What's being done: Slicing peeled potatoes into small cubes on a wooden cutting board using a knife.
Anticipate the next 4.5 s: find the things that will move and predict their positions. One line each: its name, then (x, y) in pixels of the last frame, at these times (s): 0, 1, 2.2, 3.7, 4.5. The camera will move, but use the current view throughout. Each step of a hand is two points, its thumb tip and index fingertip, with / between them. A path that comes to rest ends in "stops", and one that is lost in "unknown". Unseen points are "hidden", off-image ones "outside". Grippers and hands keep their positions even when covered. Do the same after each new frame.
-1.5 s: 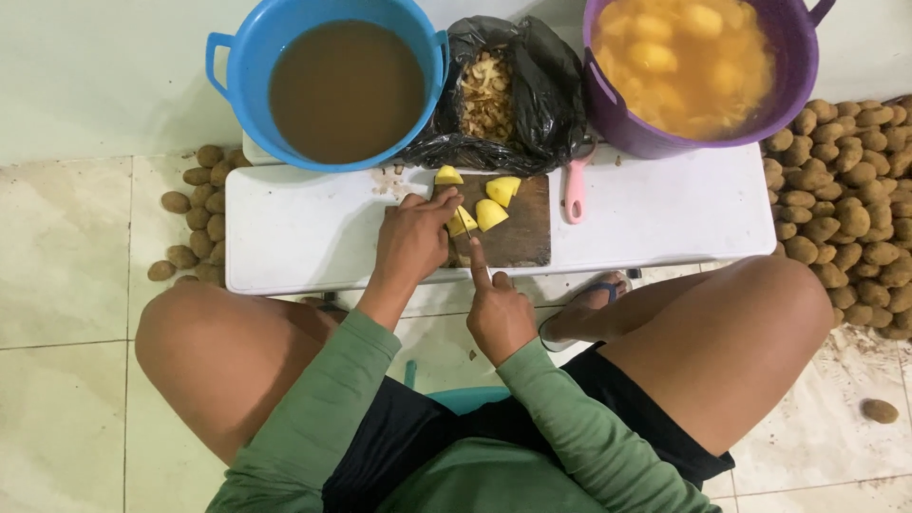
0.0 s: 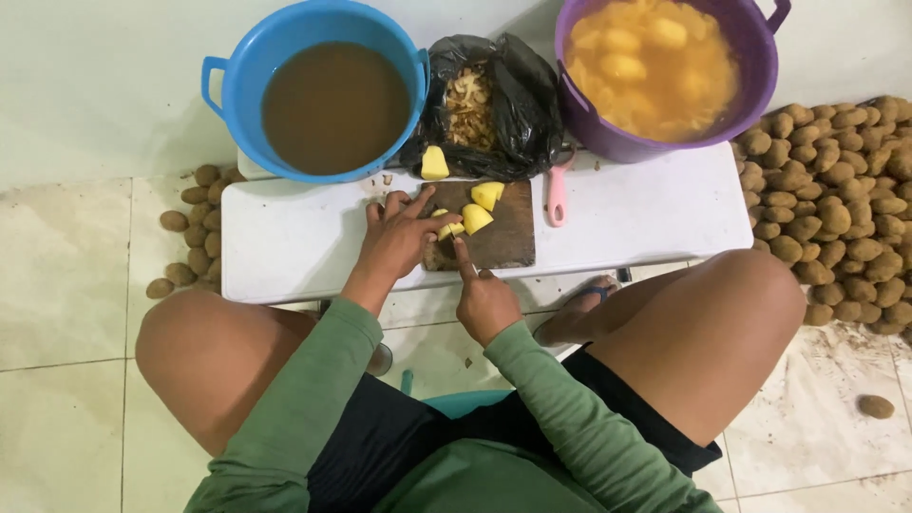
kitchen knife: (456, 238) (458, 243) (517, 254) (510, 211) (513, 248)
peeled potato chunk: (447, 224) (445, 219) (446, 196) (450, 241) (450, 252)
peeled potato chunk: (435, 162) (435, 162) (435, 161) (439, 197) (439, 197)
left hand: (436, 234)/(457, 219) (442, 232)/(455, 208) (450, 185)/(421, 159) (437, 251)/(456, 238) (457, 266)/(437, 237)
right hand: (473, 291)/(459, 242) (480, 301)/(465, 249) (538, 295)/(529, 261) (550, 207)/(525, 198) (543, 268)/(531, 249)

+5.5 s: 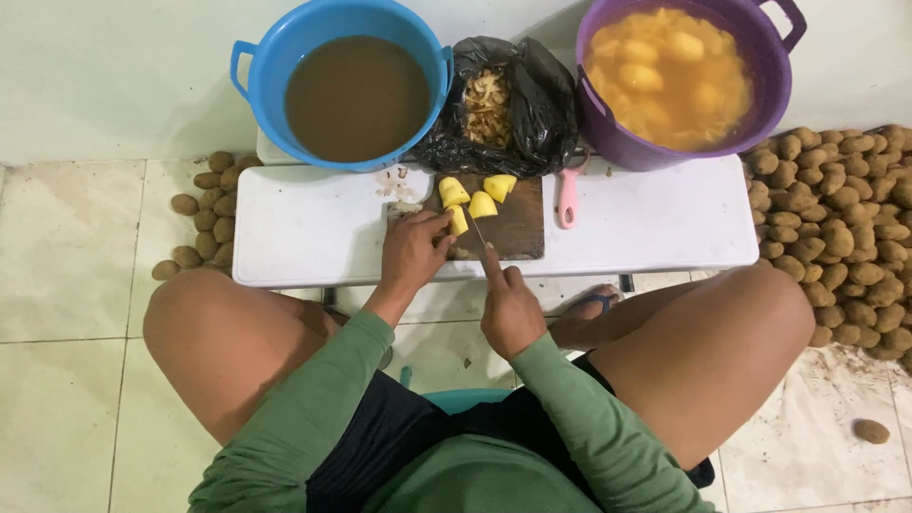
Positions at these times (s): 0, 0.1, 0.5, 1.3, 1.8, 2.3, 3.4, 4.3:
kitchen knife: (482, 239) (481, 237) (473, 235) (474, 238) (474, 240) (474, 239) (479, 246) (548, 217)
right hand: (497, 295)/(489, 245) (495, 294)/(487, 244) (490, 291)/(485, 242) (493, 304)/(485, 250) (492, 301)/(483, 248) (489, 299)/(481, 246) (500, 303)/(487, 254) (569, 257)/(557, 218)

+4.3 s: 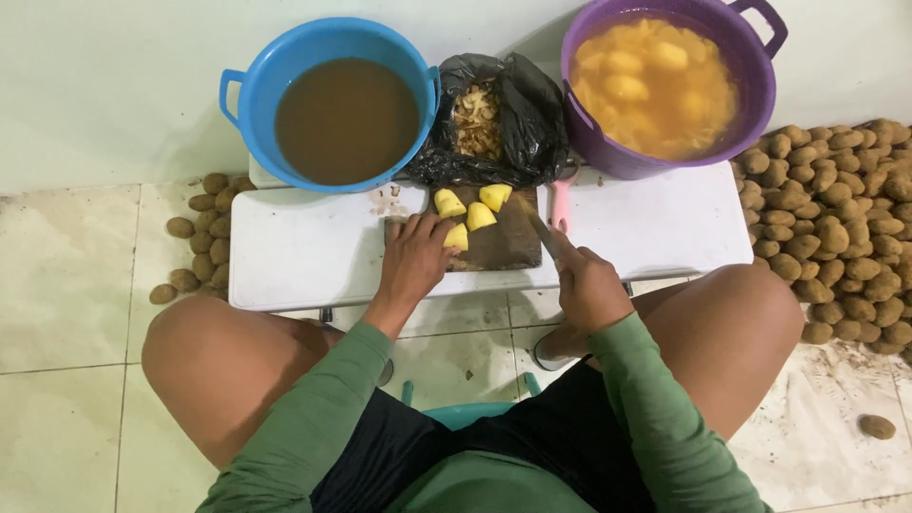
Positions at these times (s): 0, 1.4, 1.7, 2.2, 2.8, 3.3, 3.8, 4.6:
kitchen knife: (542, 229) (508, 254) (493, 262) (477, 261) (495, 258) (491, 252) (484, 251) (479, 258)
right hand: (564, 269)/(551, 230) (526, 285)/(521, 255) (512, 297)/(506, 263) (493, 312)/(487, 273) (508, 307)/(505, 268) (508, 306)/(507, 261) (498, 305)/(495, 261) (491, 310)/(490, 266)

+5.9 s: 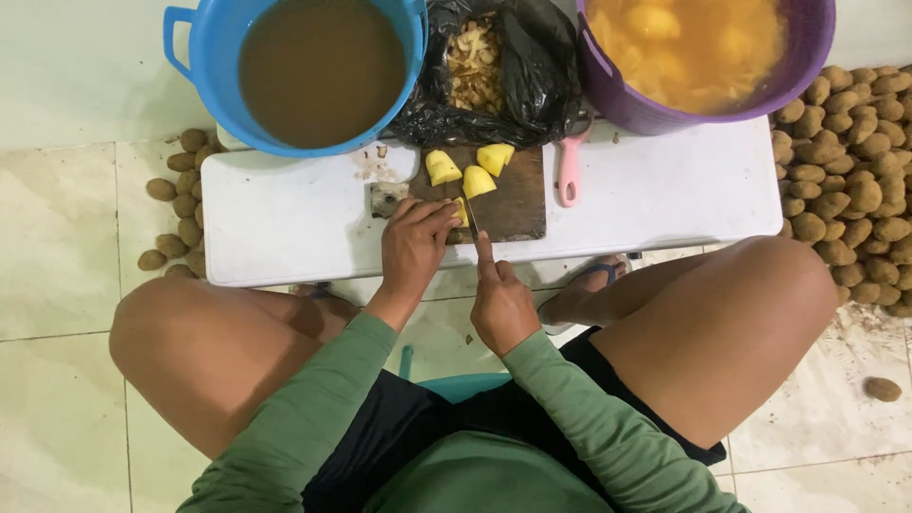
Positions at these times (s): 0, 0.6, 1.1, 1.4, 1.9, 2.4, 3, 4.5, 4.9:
kitchen knife: (473, 225) (471, 224) (472, 225) (478, 241) (489, 233) (490, 235) (476, 228) (498, 211) (485, 222)
thin potato slice: hidden hidden (470, 209) (470, 211) (480, 207) (488, 210) stops
right hand: (487, 285)/(485, 236) (484, 289)/(481, 235) (486, 287)/(479, 232) (502, 311)/(492, 255) (506, 295)/(502, 244) (505, 306)/(505, 255) (490, 286)/(488, 238) (510, 270)/(514, 229) (501, 275)/(500, 232)

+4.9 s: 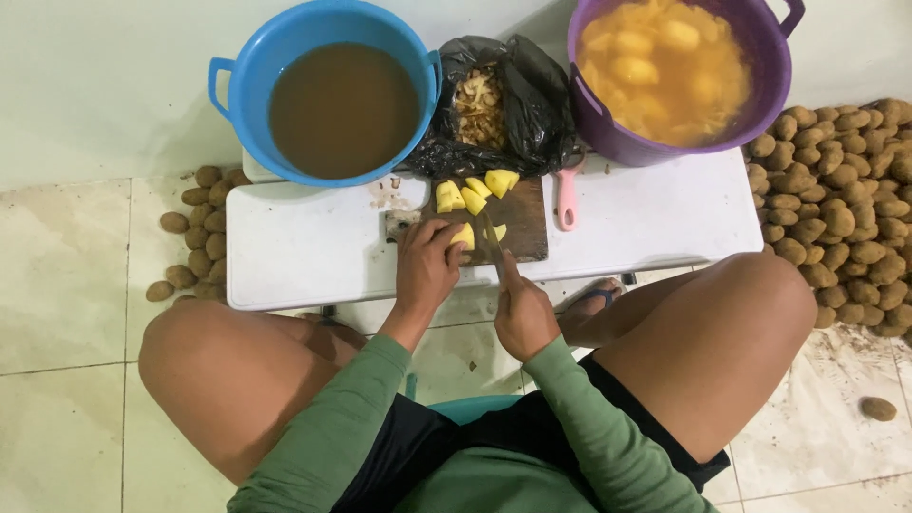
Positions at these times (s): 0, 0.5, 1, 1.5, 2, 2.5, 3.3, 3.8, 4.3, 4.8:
kitchen knife: (493, 244) (512, 247) (485, 248) (482, 246) (480, 247) (479, 248) (493, 271) (484, 249) stops
left hand: (464, 240)/(459, 226) (461, 242)/(459, 226) (466, 239)/(464, 226) (467, 239)/(464, 223) (465, 239)/(475, 215) (466, 239)/(473, 218) stops
right hand: (509, 293)/(507, 254) (530, 297)/(526, 258) (501, 301)/(499, 256) (496, 304)/(495, 259) (490, 304)/(491, 257) (489, 304)/(488, 254) (514, 321)/(509, 280) (498, 304)/(495, 260) (489, 309)/(491, 257) (488, 306)/(487, 256)

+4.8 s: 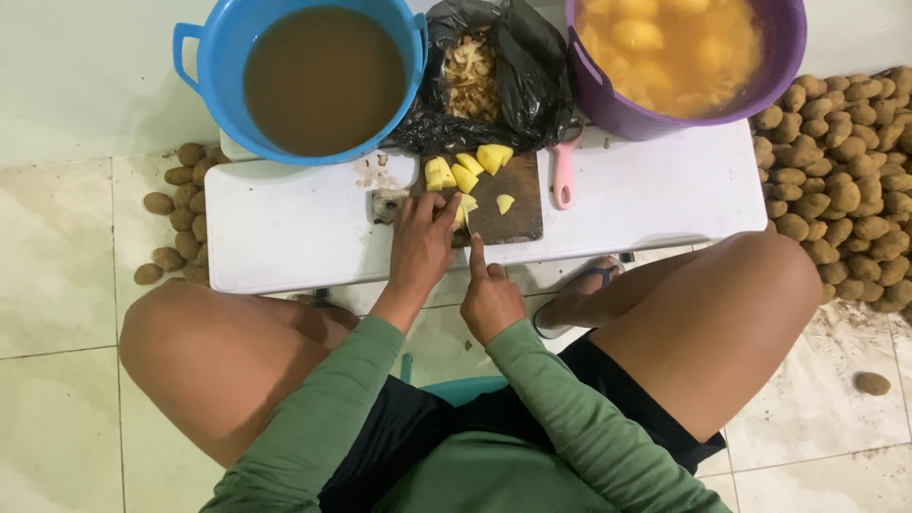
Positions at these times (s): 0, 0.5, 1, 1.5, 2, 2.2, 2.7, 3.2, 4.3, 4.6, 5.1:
kitchen knife: (470, 231) (494, 227) (475, 227) (470, 224) (469, 225) (468, 226) (476, 231) (480, 227) (470, 225) (467, 226) (484, 226)
right hand: (481, 288)/(480, 237) (501, 288)/(503, 238) (490, 283)/(486, 237) (482, 283)/(482, 236) (478, 283)/(479, 236) (478, 283)/(477, 235) (490, 289)/(489, 239) (495, 282)/(493, 236) (478, 285)/(478, 236) (476, 288)/(476, 238) (493, 286)/(492, 239)

